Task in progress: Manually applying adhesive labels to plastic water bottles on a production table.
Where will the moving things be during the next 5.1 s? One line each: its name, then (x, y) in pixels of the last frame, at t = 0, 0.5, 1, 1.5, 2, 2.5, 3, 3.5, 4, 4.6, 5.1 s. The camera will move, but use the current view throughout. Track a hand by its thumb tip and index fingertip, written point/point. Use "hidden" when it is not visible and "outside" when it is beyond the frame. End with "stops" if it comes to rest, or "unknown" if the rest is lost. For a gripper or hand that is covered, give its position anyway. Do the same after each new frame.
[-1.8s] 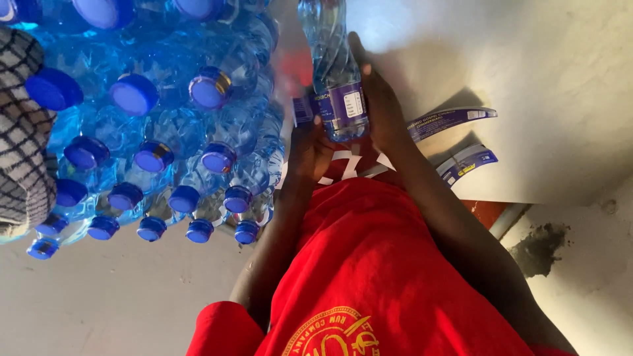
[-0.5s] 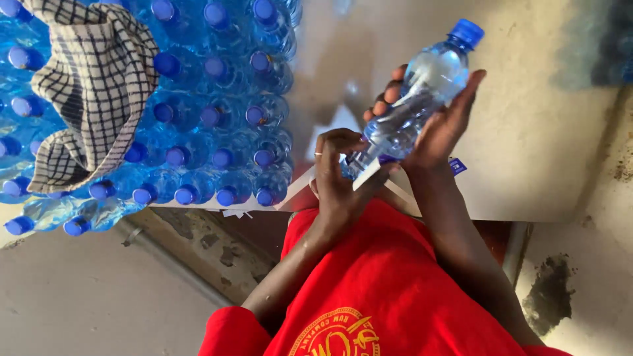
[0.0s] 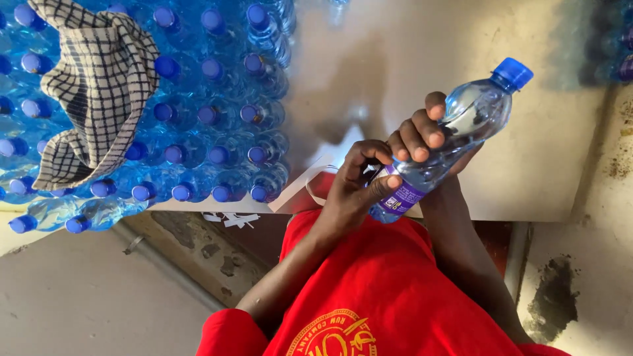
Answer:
clear water bottle with blue cap: (450, 136) (500, 134) outside outside outside outside outside outside outside hidden hidden
purple adhesive label: (399, 193) (431, 138) (609, 105) (618, 100) (618, 100) (618, 100) (618, 100) (618, 100) (618, 100) hidden hidden
purple adhesive label: hidden hidden hidden hidden (397, 144) (429, 194) (434, 203) (596, 261) (416, 254) (100, 273) (270, 254)
bunch of white backing strips: hidden (295, 192) (295, 192) (295, 192) (295, 192) (295, 192) (295, 192) (295, 192) (295, 192) (295, 192) (324, 236)
left hand: (399, 180)/(388, 161) (376, 114)/(379, 102) (348, 131)/(336, 117) (349, 138)/(343, 124) (344, 136)/(341, 121) (446, 155)/(450, 137) (449, 206)/(444, 182) (360, 214)/(356, 210) (406, 261)/(414, 255) (135, 295)/(135, 275) (251, 271)/(247, 258)
right hand: (492, 124)/(437, 115) (456, 145)/(473, 134) outside (544, 126)/(541, 125) (442, 131)/(438, 123) (492, 161)/(485, 154) (446, 201)/(443, 205) outside/(620, 294) (407, 253)/(419, 233) (354, 222)/(360, 210) (337, 222)/(339, 207)

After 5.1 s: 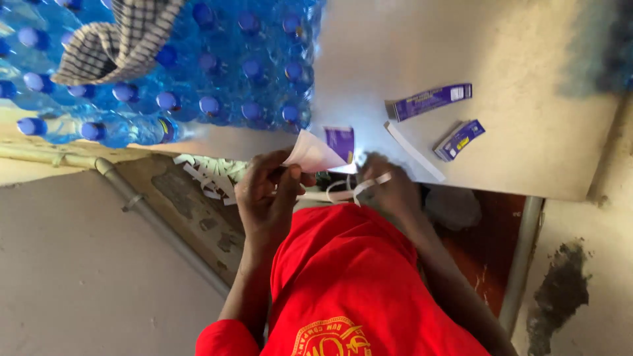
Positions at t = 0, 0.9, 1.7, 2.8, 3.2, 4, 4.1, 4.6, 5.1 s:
clear water bottle with blue cap: (295, 115) (295, 115) (380, 57) (385, 54) (385, 54) (385, 54) (385, 54) (385, 54) (378, 61)
purple adhesive label: (321, 150) (397, 196) (457, 87) (382, 81) (382, 81) (378, 83) (378, 84) (376, 81) (370, 87)
left hand: (300, 167)/(296, 155) (308, 144)/(269, 131) (393, 60)/(369, 52) (368, 65)/(368, 68) (366, 68)/(364, 74) (366, 64)/(365, 70) (365, 66)/(364, 73) (363, 66)/(360, 73) (364, 84)/(352, 82)
right hand: (363, 176)/(365, 162) (426, 192)/(424, 184) (489, 94)/(501, 95) (406, 81)/(407, 84) (408, 79)/(408, 85) (406, 85)/(407, 89) (406, 85)/(407, 89) (402, 77)/(402, 81) (388, 84)/(396, 83)

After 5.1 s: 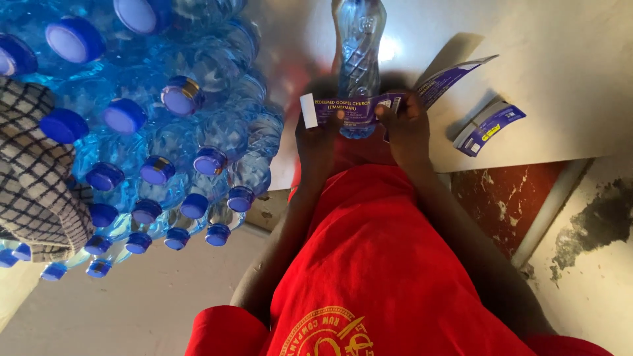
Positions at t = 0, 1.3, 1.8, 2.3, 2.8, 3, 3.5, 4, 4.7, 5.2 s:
clear water bottle with blue cap: (358, 57) (356, 71) (355, 74) (350, 73) (358, 96) (363, 107) (450, 350) outside outside outside
purple adhesive label: (351, 110) (337, 119) (331, 120) (332, 122) (327, 154) (359, 186) outside outside outside outside
left hand: (342, 109)/(327, 95) (342, 125)/(319, 93) (327, 121)/(331, 105) (314, 117)/(336, 106) (330, 118)/(328, 105) (357, 132)/(325, 107) (378, 211)/(339, 177) (423, 277)/(387, 245) (408, 227)/(402, 210) (380, 187)/(374, 143)
right hand: (375, 105)/(387, 94) (365, 124)/(372, 127) (375, 110)/(369, 109) (354, 111)/(365, 92) (377, 135)/(371, 107) (354, 61)/(365, 47) (429, 135)/(403, 82) (605, 228)/(468, 210) (489, 196)/(456, 124) outside

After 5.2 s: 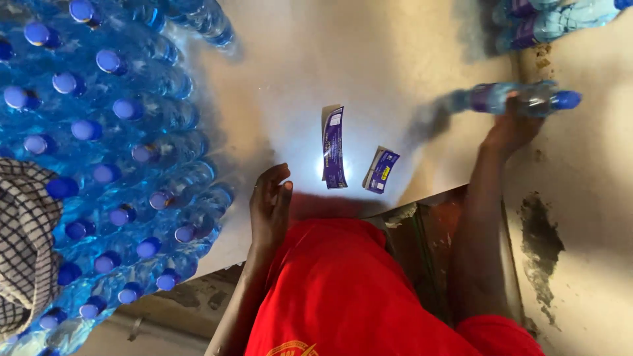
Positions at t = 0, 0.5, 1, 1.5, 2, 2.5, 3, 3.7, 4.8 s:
clear water bottle with blue cap: (514, 100) (554, 57) (562, 54) stops
purple adhesive label: (485, 98) (526, 63) (531, 60) stops
purple adhesive label: hidden hidden (337, 145) (337, 142) (350, 153) (352, 174) (342, 188) (404, 155) (369, 221)
stack of long purple labels: (333, 147) (333, 147) (335, 149) (336, 143) (319, 140) (321, 124) stops
left hand: (287, 184)/(284, 165) (288, 190)/(285, 178) (285, 190)/(284, 179) (311, 172)/(311, 160) (296, 166)/(294, 153) (332, 168)/(320, 159) (323, 188)/(323, 171) (294, 185)/(302, 174) (363, 238)/(364, 224)
right hand: (515, 89)/(540, 87) (554, 56)/(579, 52) (344, 109)/(345, 104) (340, 116)/(347, 105) (367, 122)/(364, 120) (380, 176)/(370, 155) (360, 186)/(363, 183) (424, 166)/(430, 164) (390, 216)/(388, 191)

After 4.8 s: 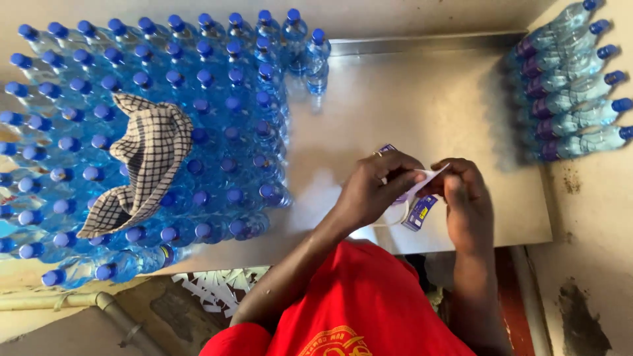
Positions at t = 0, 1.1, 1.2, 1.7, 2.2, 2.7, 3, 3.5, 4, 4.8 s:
clear water bottle with blue cap: (318, 61) (318, 61) (318, 61) (319, 54) (337, 116) stops
purple adhesive label: (423, 181) (398, 122) (394, 116) (417, 155) (354, 117) (338, 142) stops
left hand: (421, 181)/(422, 173) (405, 155)/(387, 119) (405, 153)/(383, 110) (333, 67)/(305, 61) (347, 137)/(331, 127) (321, 134)/(320, 140) (326, 131)/(326, 136) (330, 135)/(329, 139) stops
right hand: (439, 183)/(438, 171) (409, 146)/(422, 137) (416, 147)/(428, 137) (435, 151)/(436, 147) (375, 116)/(380, 114) (355, 137)/(358, 138) (361, 139)/(363, 141) (365, 135)/(365, 136) (366, 135)/(366, 137) (360, 134)/(363, 138)

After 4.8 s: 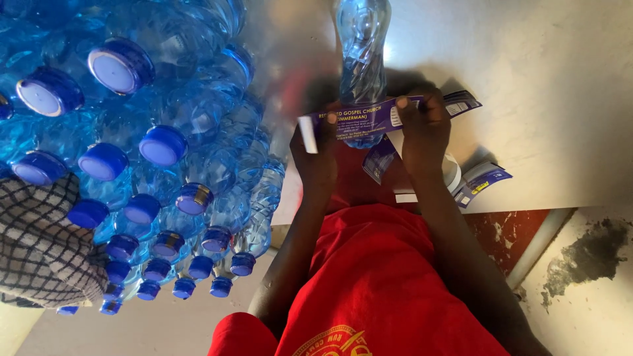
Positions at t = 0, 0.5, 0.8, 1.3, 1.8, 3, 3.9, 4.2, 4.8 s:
clear water bottle with blue cap: (363, 59) (353, 63) (348, 69) (332, 80) (351, 82) outside outside outside outside
purple adhesive label: (358, 121) (348, 120) (343, 121) (333, 128) (341, 128) outside outside outside outside
left hand: (333, 118)/(329, 105) (349, 131)/(322, 107) (346, 130)/(325, 103) (319, 134)/(319, 113) (338, 146)/(325, 111) outside (371, 285)/(380, 263) (377, 298)/(377, 262) (384, 282)/(379, 240)
right hand: (402, 98)/(407, 103) (364, 130)/(385, 102) (374, 121)/(382, 91) (379, 96)/(362, 102) (350, 79)/(364, 39) outside outside outside outside

